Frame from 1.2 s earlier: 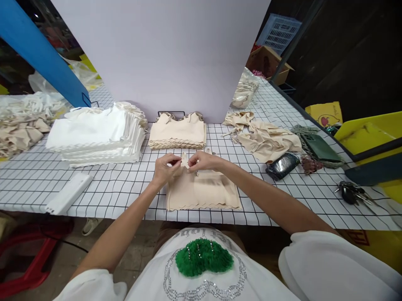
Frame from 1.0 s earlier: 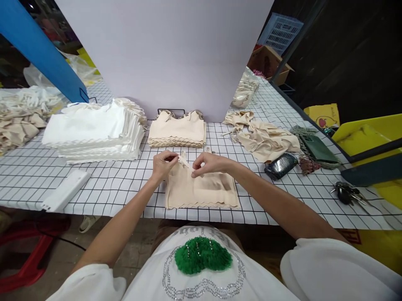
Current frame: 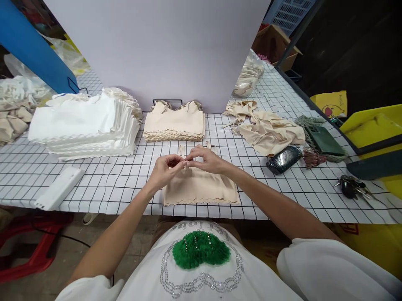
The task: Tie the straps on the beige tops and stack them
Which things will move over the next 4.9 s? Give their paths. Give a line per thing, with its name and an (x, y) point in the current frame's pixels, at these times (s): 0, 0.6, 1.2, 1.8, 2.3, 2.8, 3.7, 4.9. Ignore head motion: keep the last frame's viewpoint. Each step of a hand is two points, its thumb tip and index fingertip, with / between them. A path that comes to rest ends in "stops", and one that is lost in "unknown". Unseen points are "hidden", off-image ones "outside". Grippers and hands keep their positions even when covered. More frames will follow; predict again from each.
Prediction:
left hand: (189, 163)/(186, 165) (186, 157)/(184, 160) (187, 173)/(184, 174) (186, 174)/(187, 175) (186, 173)/(186, 176) (187, 175)/(185, 176) (175, 157)/(178, 153) (183, 149)/(180, 151)
right hand: (185, 165)/(183, 164) (185, 157)/(187, 159) (189, 166)/(188, 169) (185, 169)/(185, 171) (186, 169)/(186, 172) (185, 159)/(193, 164) (196, 201)/(186, 184) (193, 197)/(184, 182)

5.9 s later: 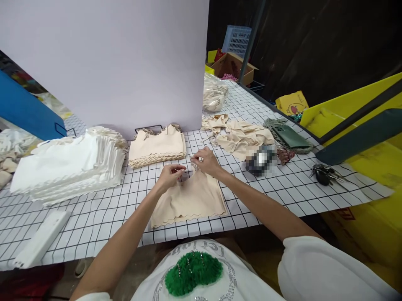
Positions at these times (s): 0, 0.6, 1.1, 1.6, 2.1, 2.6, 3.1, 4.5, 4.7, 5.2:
left hand: (185, 170)/(187, 170) (201, 172)/(199, 175) (199, 172)/(201, 176) (200, 176)/(199, 182) (196, 168)/(201, 171) (196, 179)/(196, 179) (195, 182)/(193, 180) (199, 189)/(196, 192) (198, 189)/(197, 190) (174, 212)/(169, 190)
right hand: (191, 159)/(192, 162) (198, 153)/(200, 156) (194, 168)/(199, 173) (204, 151)/(207, 151) (201, 162)/(192, 163) (193, 177)/(192, 177) (196, 175)/(196, 176) (194, 180)/(196, 180) (192, 164)/(194, 164) (205, 213)/(199, 188)

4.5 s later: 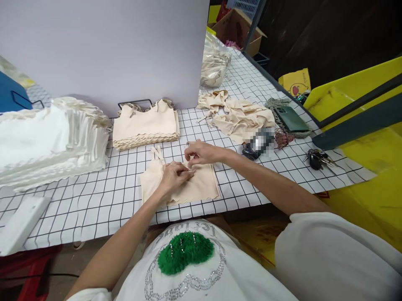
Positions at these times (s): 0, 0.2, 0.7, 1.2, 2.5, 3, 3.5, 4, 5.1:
beige strappy top: (182, 184) (181, 183) (178, 184) (178, 184) (162, 230) stops
beige strappy top: hidden hidden hidden hidden (172, 148) (179, 158) (161, 134) (151, 132) (145, 72)
left hand: (192, 172)/(190, 176) (192, 173)/(190, 174) (166, 196)/(160, 174) (155, 201)/(155, 182) (183, 137)/(172, 124) (140, 115)/(153, 121) (163, 141)/(170, 144) (113, 84)/(134, 102) (64, 54)/(59, 39)
right hand: (188, 163)/(190, 163) (186, 146)/(188, 147) (198, 196)/(192, 172) (210, 174)/(205, 163) unknown

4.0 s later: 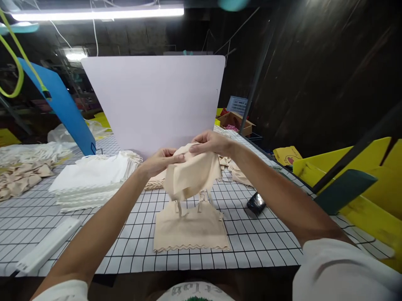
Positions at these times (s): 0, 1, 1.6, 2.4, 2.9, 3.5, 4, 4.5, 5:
beige strappy top: (192, 172) (188, 147) (190, 218) (190, 226) (187, 225) (185, 225) (188, 224) (191, 227) (192, 227)
left hand: (184, 154)/(184, 159) (160, 139)/(159, 134) (160, 233)/(167, 234) (164, 194)/(164, 195) (161, 196)/(158, 203) (161, 207)/(159, 205) (169, 199)/(165, 201) (179, 219)/(176, 213) (184, 217)/(183, 218)
right hand: (189, 154)/(192, 154) (215, 141)/(216, 137) (222, 227)/(220, 232) (189, 205)/(186, 208) (166, 193)/(166, 198) (158, 205)/(158, 206) (167, 200)/(168, 202) (183, 202)/(183, 204) (185, 207)/(185, 210)

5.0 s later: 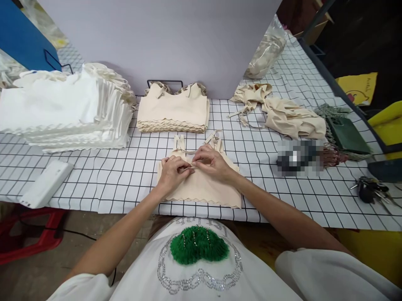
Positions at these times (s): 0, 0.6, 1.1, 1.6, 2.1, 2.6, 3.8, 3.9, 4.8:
left hand: (191, 170)/(189, 170) (193, 171)/(190, 174) (192, 172)/(189, 175) (192, 171)/(187, 175) (188, 174)/(183, 175) (157, 171)/(154, 169) (167, 184)/(174, 167) (161, 183)/(169, 167) (218, 118)/(215, 124)
right hand: (193, 162)/(192, 165) (194, 165)/(197, 171) (194, 165)/(198, 171) (193, 163)/(194, 169) (183, 155)/(185, 155) (219, 152)/(219, 157) (214, 195)/(219, 171) (219, 193)/(221, 171) (220, 129)/(215, 130)

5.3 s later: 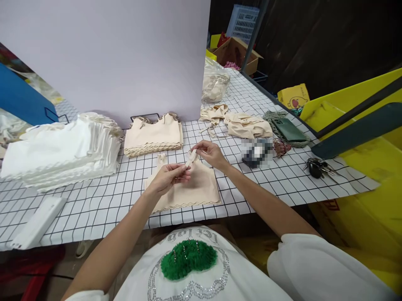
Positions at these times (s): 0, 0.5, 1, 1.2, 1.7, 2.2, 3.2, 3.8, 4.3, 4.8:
left hand: (187, 166)/(189, 169) (190, 164)/(190, 167) (193, 171)/(190, 169) (193, 177)/(189, 175) (193, 176)/(190, 178) stops
right hand: (195, 150)/(195, 150) (189, 164)/(188, 165) (195, 162)/(195, 163) (196, 165)/(197, 167) (193, 171)/(193, 173) stops

